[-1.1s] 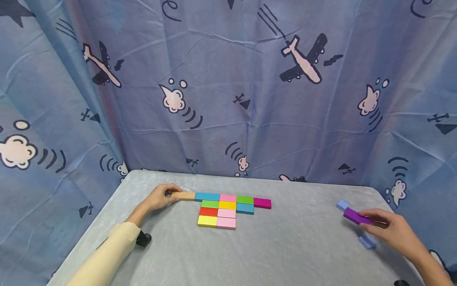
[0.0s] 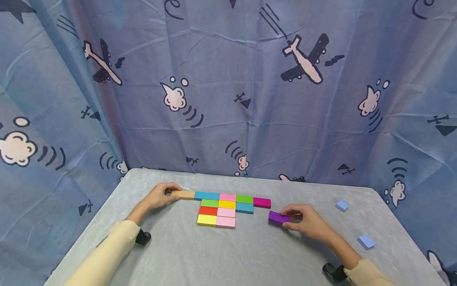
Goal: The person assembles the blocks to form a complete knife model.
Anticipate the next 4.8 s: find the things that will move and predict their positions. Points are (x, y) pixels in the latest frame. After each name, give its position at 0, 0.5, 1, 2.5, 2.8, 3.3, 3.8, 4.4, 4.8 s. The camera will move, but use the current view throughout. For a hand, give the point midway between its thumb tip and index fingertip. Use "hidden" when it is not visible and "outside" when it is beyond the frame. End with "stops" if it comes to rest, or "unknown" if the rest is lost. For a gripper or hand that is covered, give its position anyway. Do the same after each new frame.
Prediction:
purple rectangular block: (279, 218) (254, 215) (248, 215) (244, 214) stops
right hand: (288, 219) (264, 217) (258, 216) (286, 210) (309, 209) (341, 206) (346, 204) (344, 205) (338, 205)

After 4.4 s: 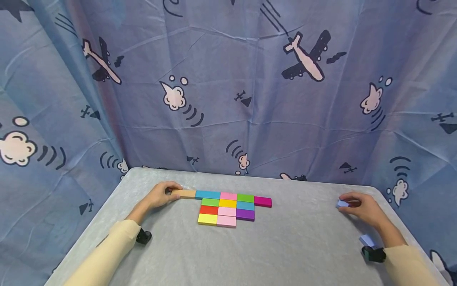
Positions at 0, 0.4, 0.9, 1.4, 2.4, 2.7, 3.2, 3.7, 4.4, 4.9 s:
light blue square block: (343, 204) (336, 205) (315, 209) (292, 210) (257, 219) (250, 223) (243, 225) stops
right hand: (346, 204) (340, 204) (320, 207) (297, 210) (263, 220) (256, 223) (248, 226) stops

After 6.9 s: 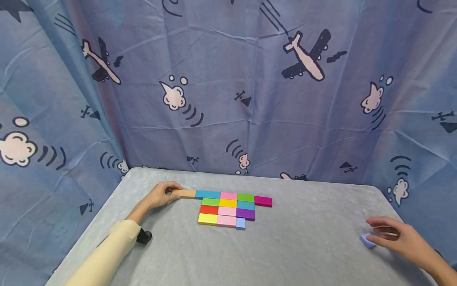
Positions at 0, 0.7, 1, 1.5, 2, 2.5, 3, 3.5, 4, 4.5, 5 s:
light blue square block: (368, 240) (369, 241) (368, 241) (358, 233) (335, 225) (312, 218) (282, 212) (264, 211) (260, 210) stops
right hand: (372, 228) (371, 239) (371, 240) (363, 233) (339, 225) (317, 217) (288, 212) (271, 212) stops

